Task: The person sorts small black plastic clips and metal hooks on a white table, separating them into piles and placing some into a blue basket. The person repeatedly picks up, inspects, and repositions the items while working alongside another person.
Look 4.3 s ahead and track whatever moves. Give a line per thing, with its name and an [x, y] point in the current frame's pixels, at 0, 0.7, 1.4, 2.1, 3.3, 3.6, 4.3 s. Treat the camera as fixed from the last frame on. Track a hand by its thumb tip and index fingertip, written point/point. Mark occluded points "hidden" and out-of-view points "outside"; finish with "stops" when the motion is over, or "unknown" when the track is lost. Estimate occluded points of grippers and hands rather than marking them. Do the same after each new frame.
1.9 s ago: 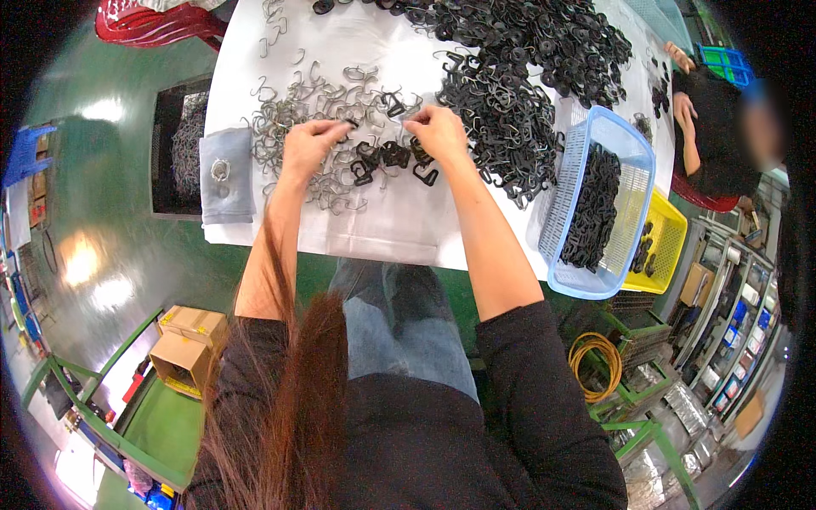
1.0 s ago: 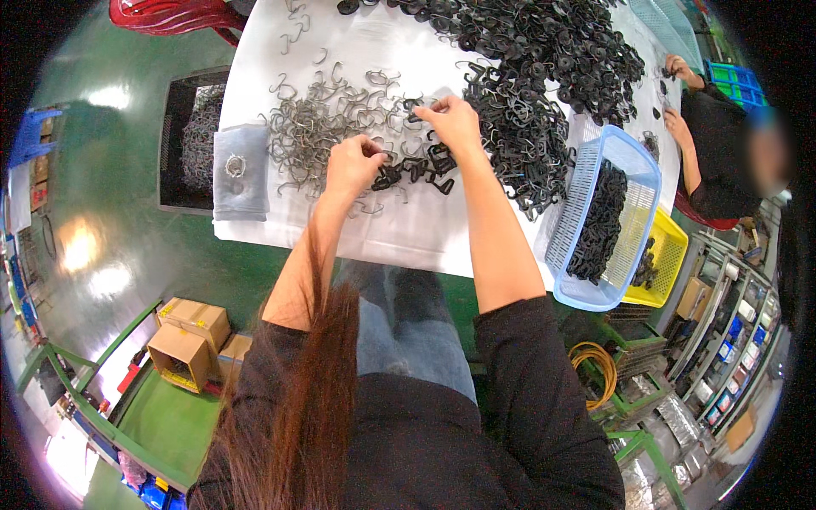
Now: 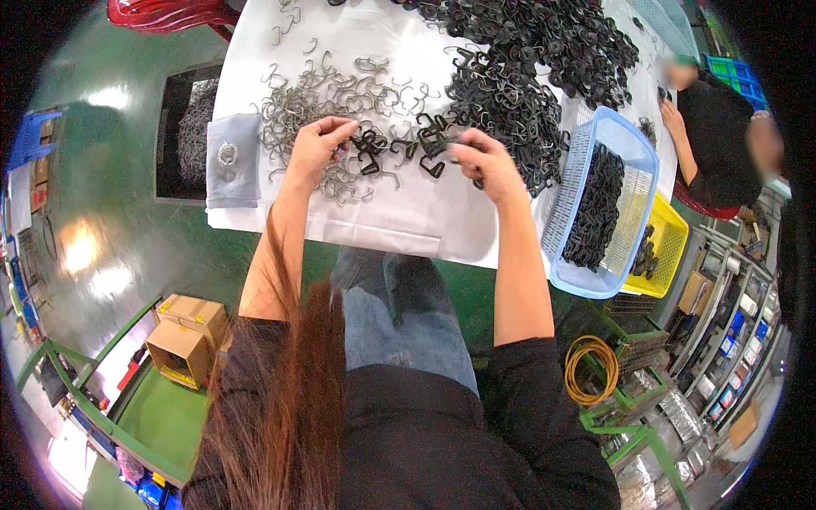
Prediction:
bunch of black plastic clips: [467, 156] [433, 143] [596, 249] [631, 244] hidden hidden hidden
handful of black plastic clips: hidden hidden [411, 153] [411, 153] [424, 137] [469, 155] [421, 155]
left hand: [355, 127]/[354, 128] [435, 128]/[423, 109] [577, 187]/[561, 177] [625, 238]/[623, 231] [410, 163]/[398, 142] [395, 144]/[386, 138] [371, 174]/[347, 154]
right hand: [455, 147]/[453, 146] [422, 152]/[445, 146] [607, 227]/[595, 224] [641, 241]/[635, 245] [420, 131]/[434, 124] [444, 160]/[449, 150] [402, 167]/[408, 155]

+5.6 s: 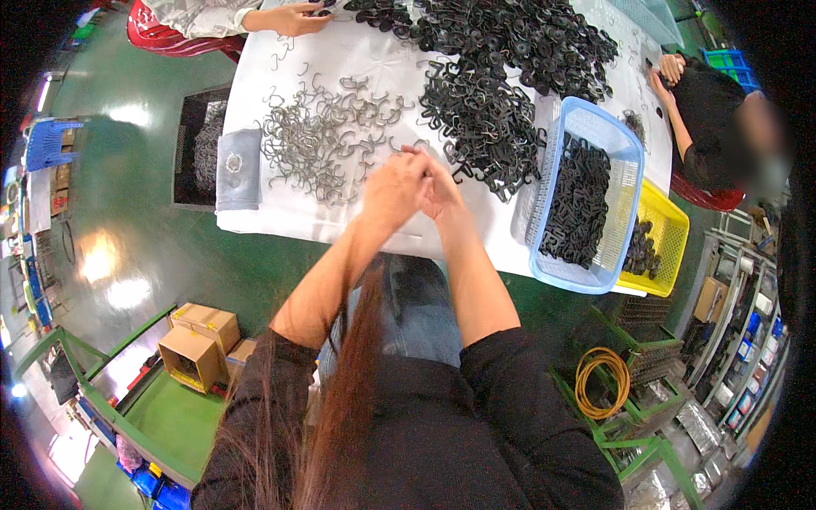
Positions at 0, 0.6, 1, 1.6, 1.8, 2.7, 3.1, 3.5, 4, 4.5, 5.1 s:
black plastic crate with white liner: hidden hidden hidden hidden hidden hidden [457, 288] [477, 358] [461, 347] [414, 325] [393, 293]
pile of silver metal hooks: [326, 135] [320, 134] [317, 133] [317, 133] [317, 133] [317, 133] [317, 133] [317, 133] [338, 143] [319, 153] [348, 158]
handful of black plastic clips: hidden [521, 164] [463, 145] [496, 191] [611, 235] hidden hidden hidden hidden hidden hidden
left hand: [427, 181]/[424, 168] [421, 143]/[414, 108] [437, 167]/[427, 149] [416, 154]/[414, 147] [362, 136]/[358, 127] [298, 182]/[301, 159] [306, 183]/[309, 162] [267, 167]/[240, 146] [332, 96]/[312, 71] [386, 152]/[399, 120] [310, 122]/[283, 109]
right hand: [425, 148]/[403, 149] [542, 156]/[526, 155] [491, 135]/[474, 133] [512, 158]/[507, 154] [621, 213]/[624, 211] [450, 238]/[449, 244] [442, 305]/[440, 304] [445, 384]/[444, 382] [422, 373]/[420, 369] [382, 363]/[395, 367] [371, 334]/[387, 336]

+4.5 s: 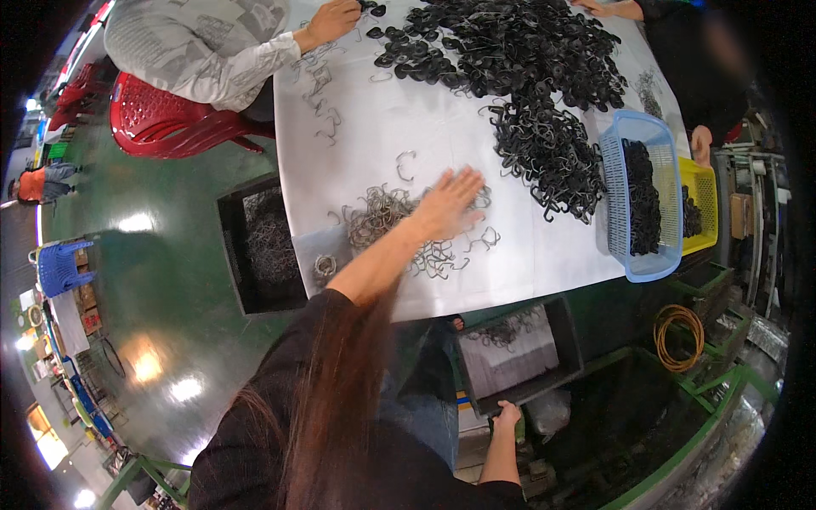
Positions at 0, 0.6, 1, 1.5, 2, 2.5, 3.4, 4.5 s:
black plastic crate with white liner: [516, 353] [490, 330] [486, 311] [488, 307] [485, 315] [491, 316] [489, 315] [515, 279]
pile of silver metal hooks: [402, 227] [437, 226] [436, 223] [468, 232] [470, 237] [496, 272] [507, 329] hidden
left hand: [476, 210]/[477, 175] [385, 198]/[350, 191] [386, 228]/[358, 213] [486, 291]/[470, 265] [428, 177]/[424, 148] [491, 293]/[496, 265] [530, 307]/[542, 285] [341, 310]/[338, 302]
right hand: [500, 398]/[509, 396] [483, 375]/[494, 371] [463, 354]/[471, 351] [462, 351]/[471, 347] [463, 355]/[477, 351] [464, 357]/[472, 352] [467, 359]/[476, 355] [499, 291]/[501, 290]

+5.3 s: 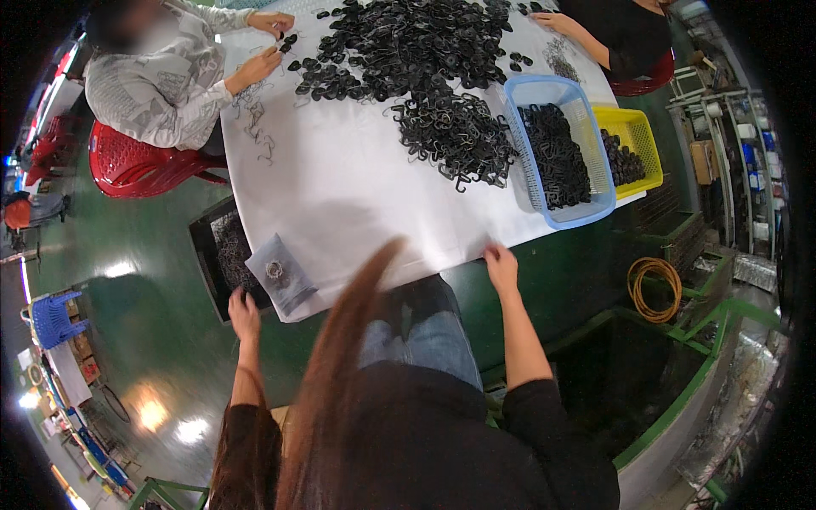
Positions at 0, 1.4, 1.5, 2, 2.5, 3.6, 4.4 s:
cluster of black clips and hooks: hidden [435, 176] [421, 180] [376, 186] [398, 166] [401, 181] [428, 184]
left hand: [251, 299]/[241, 289] [376, 227]/[375, 199] [391, 224]/[397, 202] [355, 202]/[345, 187] [357, 181]/[354, 181] [322, 200]/[326, 199] [337, 181]/[340, 179]
right hand: [488, 254]/[488, 247] [436, 161]/[430, 164] [432, 176]/[433, 171] [365, 170]/[358, 142] [390, 166]/[389, 157] [393, 178]/[392, 171] [429, 178]/[425, 177]

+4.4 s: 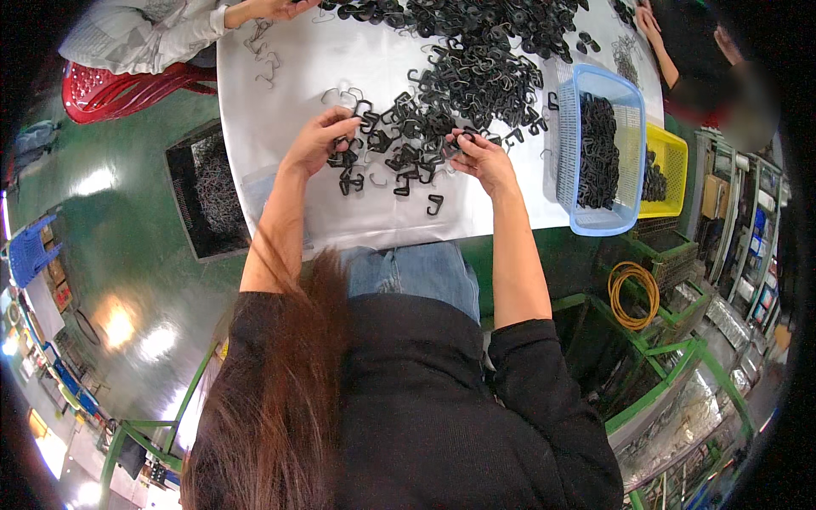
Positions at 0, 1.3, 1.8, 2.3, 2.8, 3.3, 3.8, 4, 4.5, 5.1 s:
cluster of black clips and hooks: [456, 144] [375, 119] [408, 147] [409, 148] [390, 129] [388, 138] [320, 149] [346, 146] [426, 141] [536, 149]
small bunch of black plastic clips: [344, 143] [330, 167] [310, 177] [321, 143] [309, 159] [307, 193] [338, 177] [333, 175] [326, 216] [426, 159]
left hand: [352, 121]/[355, 117] [340, 147]/[338, 166] [315, 163]/[317, 160] [335, 141]/[317, 136] [316, 144]/[324, 145] [310, 170]/[310, 174] [339, 175]/[322, 179] [340, 178]/[325, 179] [329, 197]/[328, 204] [441, 157]/[426, 154]
right hand: [460, 138]/[455, 136] [372, 126]/[386, 109] [391, 133]/[395, 128] [392, 142]/[396, 140] [372, 142]/[380, 134] [382, 147]/[389, 141] [332, 151]/[327, 138] [334, 156]/[332, 146] [346, 149]/[342, 145] [520, 147]/[524, 146]

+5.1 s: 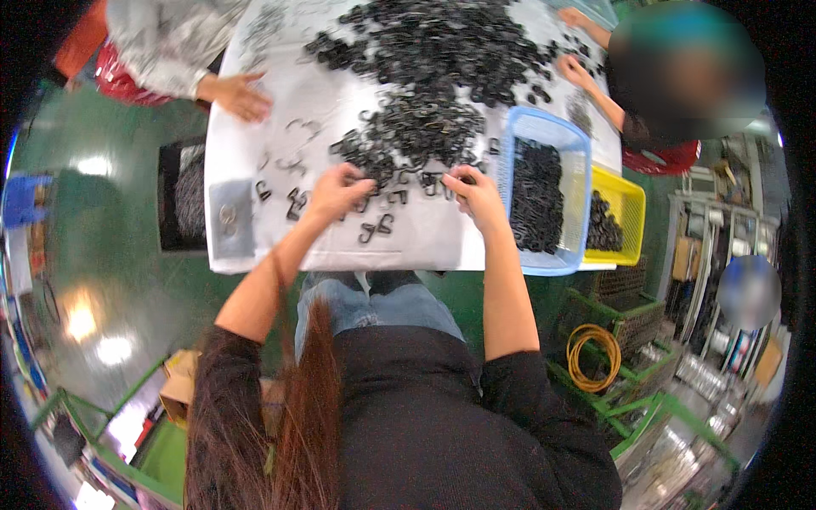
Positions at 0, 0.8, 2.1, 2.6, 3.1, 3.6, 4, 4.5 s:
cluster of black clips and hooks: [462, 181] hidden [379, 165] [301, 145] [338, 159] [371, 165] [344, 177] [376, 176]
small bunch of black plastic clips: [360, 186] [297, 206] [266, 192] [275, 193] [300, 198] [285, 200] [316, 204] [327, 201]
left hand: [371, 184]/[362, 182] [312, 212]/[297, 202] [273, 194]/[261, 202] [276, 190]/[276, 193] [305, 197]/[293, 206] [286, 187]/[292, 194] [323, 200]/[320, 203] [337, 202]/[318, 202]
right hand: [446, 179]/[451, 179] [367, 216]/[378, 203] [369, 167]/[374, 165] [299, 148]/[303, 132] [328, 169]/[339, 161] [359, 165]/[372, 161] [339, 183]/[348, 162] [360, 166]/[370, 176]

